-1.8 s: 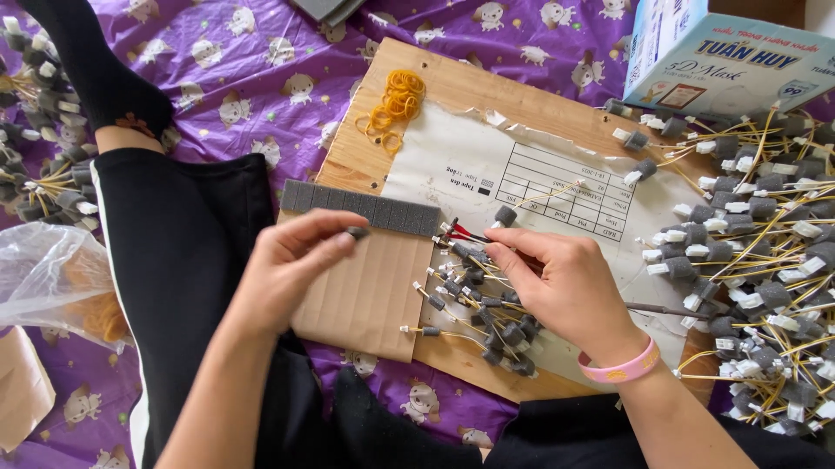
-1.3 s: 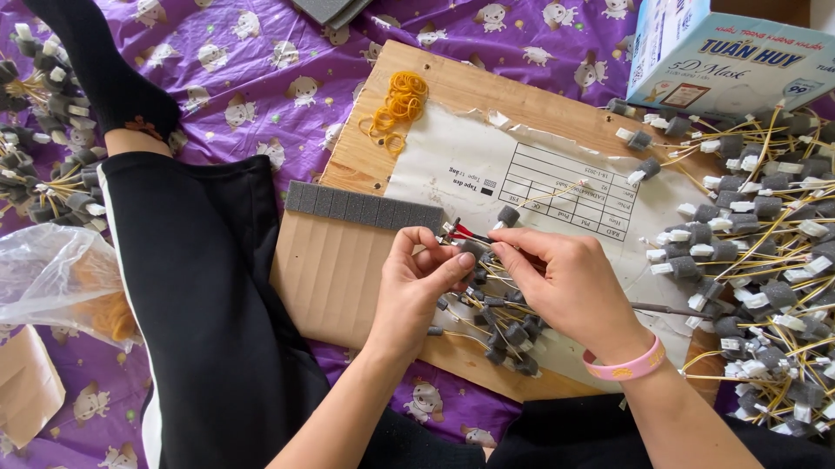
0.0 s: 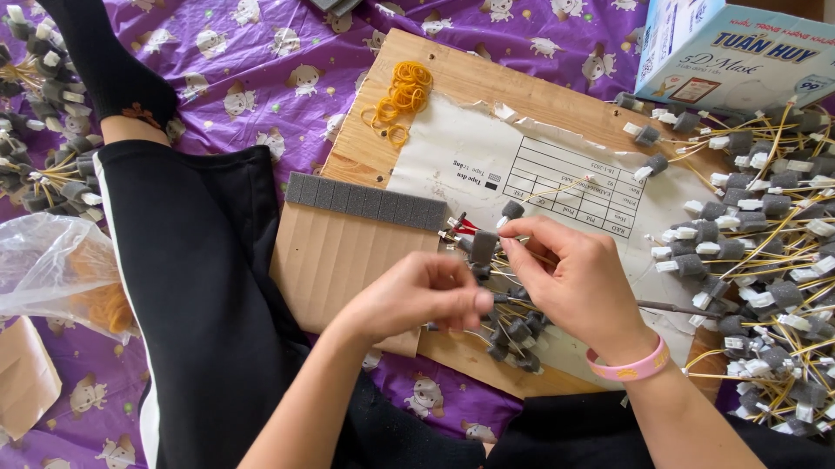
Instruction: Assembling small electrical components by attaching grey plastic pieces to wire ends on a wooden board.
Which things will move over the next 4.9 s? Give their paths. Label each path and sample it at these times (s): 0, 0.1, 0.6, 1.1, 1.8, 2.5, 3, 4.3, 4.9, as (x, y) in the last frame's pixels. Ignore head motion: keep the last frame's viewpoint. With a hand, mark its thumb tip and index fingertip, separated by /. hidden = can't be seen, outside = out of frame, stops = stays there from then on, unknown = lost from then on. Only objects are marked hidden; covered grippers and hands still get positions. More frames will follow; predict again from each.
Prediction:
small grey foam piece: (484, 246) (488, 241) (484, 248) (482, 252) (475, 245) (483, 260) (476, 260) (480, 271) (488, 291)
yellow wire with white connectors: (466, 238) (469, 237) (465, 249) (458, 248) (449, 255) (462, 262) (454, 261) (490, 271) (489, 298)
left hand: (494, 304)/(476, 303) (484, 327)/(503, 321) (450, 239)/(501, 237) (485, 271)/(474, 232) (438, 212)/(468, 203) (482, 275)/(493, 232) (477, 276)/(487, 233) (487, 284)/(463, 278) (502, 304)/(513, 277)
right hand: (511, 244)/(494, 238) (517, 237)/(500, 238) (510, 254)/(505, 256) (507, 256)/(504, 257) (498, 255)/(494, 262) (504, 265)/(502, 273) (503, 258)/(498, 267) (510, 263)/(493, 276) (499, 304)/(496, 287)

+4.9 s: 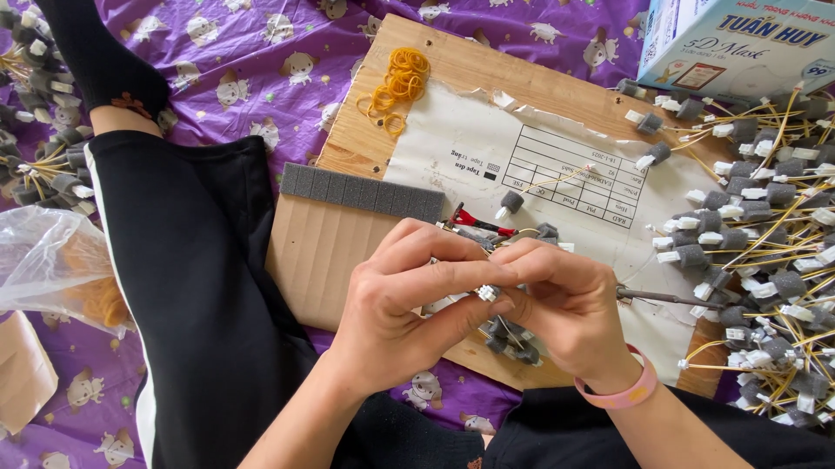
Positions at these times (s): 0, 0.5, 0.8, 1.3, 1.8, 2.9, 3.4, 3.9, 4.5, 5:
small grey foam piece: (489, 286) (496, 302) (480, 295) hidden hidden hidden hidden hidden hidden hidden
yellow wire with white connectors: (489, 293) (504, 300) (472, 287) (443, 375) (432, 361) hidden hidden hidden hidden hidden
bunch of yellow wires with grey foam and white connectors: (506, 328) (506, 328) (506, 328) (506, 328) (506, 328) (426, 350) (419, 351) (404, 337) (377, 335) (364, 324)
left hand: (503, 300)/(514, 272) (502, 309)/(498, 296) (487, 311)/(476, 296) (438, 327)/(439, 336) (434, 313)/(444, 318) (416, 271)/(438, 270) (423, 268)/(442, 298) (378, 252)/(401, 271) (363, 257)/(375, 278) (396, 286)/(359, 325)
right hand: (499, 299)/(497, 281) (494, 315)/(486, 305) (491, 311)/(480, 312) (489, 293)/(496, 268) (459, 312)/(480, 307) (456, 309)/(472, 343) (487, 303)/(491, 308) (458, 329)/(470, 343) (432, 338)/(451, 345) (423, 341)/(441, 356)

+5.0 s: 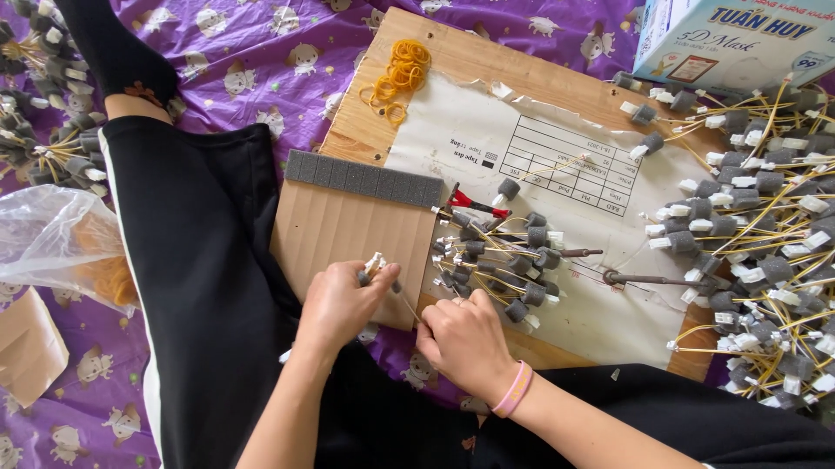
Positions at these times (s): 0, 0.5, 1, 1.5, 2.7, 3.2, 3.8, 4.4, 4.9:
bunch of yellow wires with grey foam and white connectors: (365, 289) (381, 308) (384, 326) (401, 321) (414, 300) (415, 301) (415, 298) (403, 290) (419, 300)
left hand: (397, 267)/(361, 304) (405, 260)/(415, 268) (425, 260)/(404, 284) (433, 267)/(428, 285) (411, 240)/(427, 257) (414, 233)/(427, 236) (407, 241)/(427, 258) (381, 228)/(398, 242) (420, 244)/(438, 247)
right hand: (423, 322)/(439, 336) (456, 317)/(477, 323) (426, 331)/(447, 349) (423, 328)/(447, 342) (467, 265)/(474, 261) (470, 266)/(469, 261) (468, 303)/(446, 294) (473, 277)/(460, 272) (455, 280)/(448, 275)

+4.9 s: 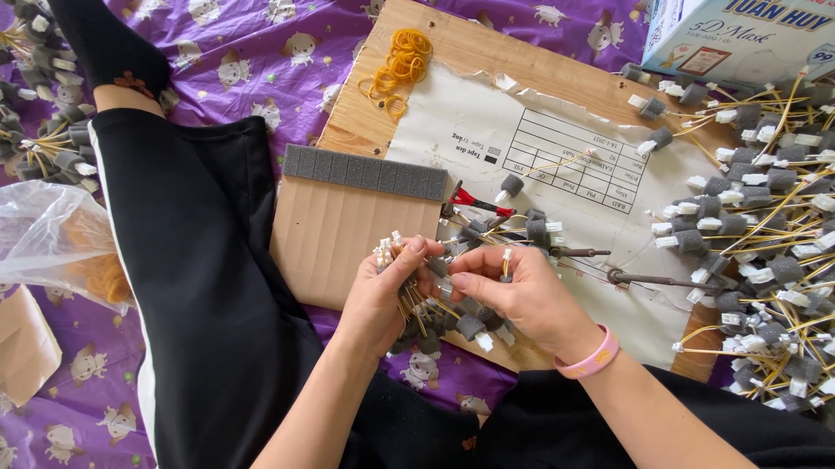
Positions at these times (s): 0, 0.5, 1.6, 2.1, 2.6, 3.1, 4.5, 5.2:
bunch of yellow wires with grey foam and white connectors: (415, 300) (440, 330) (423, 318) (418, 330) (422, 321) (419, 320) (416, 327) (418, 327)
left hand: (417, 240)/(436, 243) (482, 280)/(466, 292) (426, 245)/(440, 274) (441, 251)/(453, 268) (418, 241)/(440, 269) (432, 250)/(444, 254) (446, 266)/(435, 276) (455, 263)/(452, 274)
right hand: (453, 278)/(445, 272) (498, 239)/(437, 239) (497, 249)/(492, 238) (481, 264)/(477, 265) (494, 256)/(490, 238) (462, 297)/(453, 292) (471, 282)/(479, 294) (475, 278)/(466, 283)

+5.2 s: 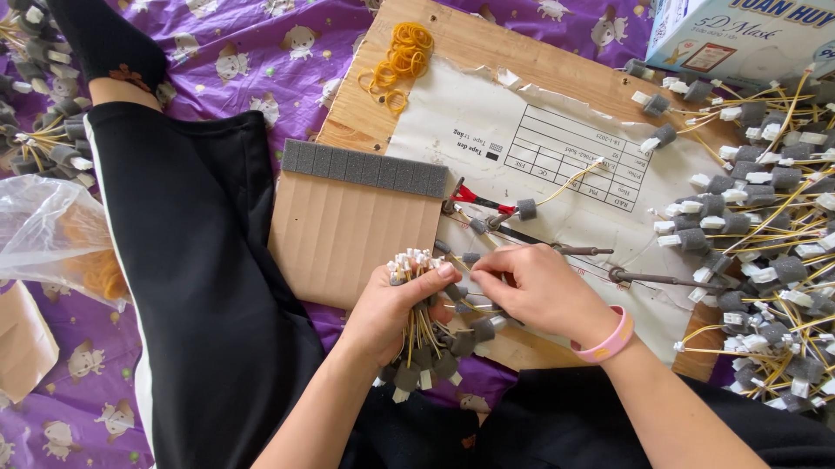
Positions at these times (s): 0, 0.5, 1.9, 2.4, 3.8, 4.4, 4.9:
bunch of yellow wires with grey foam and white connectors: (420, 326) (420, 340) (428, 328) (414, 302) (416, 326) (297, 296) (370, 320)
yellow wire with grey foam and white connectors: hidden hidden hidden (487, 276) (508, 270) (482, 269) (449, 299)
left hand: (458, 261)/(454, 272) (461, 290)/(455, 306) (464, 277)/(459, 282) (414, 236)/(422, 227) (435, 270)/(443, 264) (251, 245)/(262, 241) (400, 274)/(397, 277)
right hand: (478, 276)/(469, 280) (481, 299)/(490, 297) (464, 282)/(450, 256) (488, 270)/(465, 257) (464, 327)/(488, 333) (478, 285)/(473, 252) (466, 297)/(441, 305)

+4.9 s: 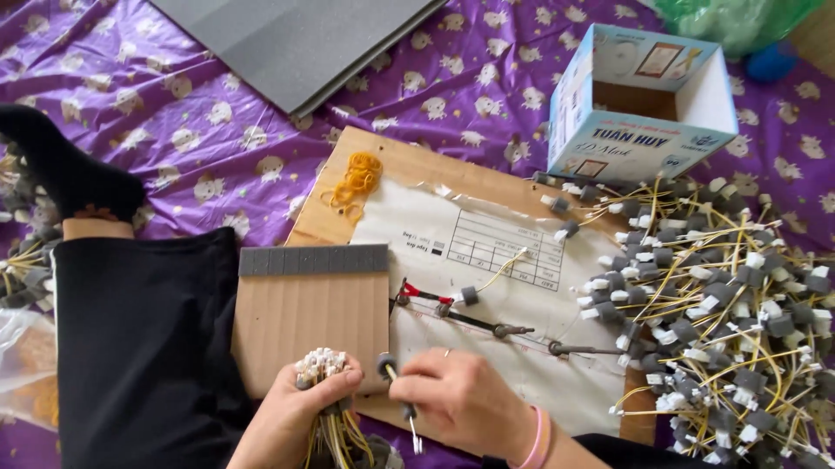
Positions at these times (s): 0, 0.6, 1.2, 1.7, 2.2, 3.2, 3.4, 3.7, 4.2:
brown backing sheet with grey foam strip: (313, 322) (313, 322) (308, 324) (233, 246) (347, 306) (287, 439) stops
bunch of yellow wires with grey foam and white connectors: (333, 419) (336, 440) outside outside outside outside outside outside (409, 461)
yellow wire with grey foam and white connectors: (401, 391) (408, 410) hidden hidden hidden hidden hidden hidden hidden
left hand: (360, 371)/(358, 374) (361, 382)/(370, 367) outside/(5, 428) outside outside (412, 432)/(411, 416) (416, 441)/(405, 383) (390, 432)/(368, 382) (365, 420)/(371, 395)
right hand: (416, 388)/(394, 398) (393, 396)/(398, 409) (366, 370)/(386, 355) (319, 239)/(331, 192) (441, 320)/(441, 295) outside/(356, 451) outside/(361, 454) (380, 462)/(371, 428) (378, 457)/(368, 419)

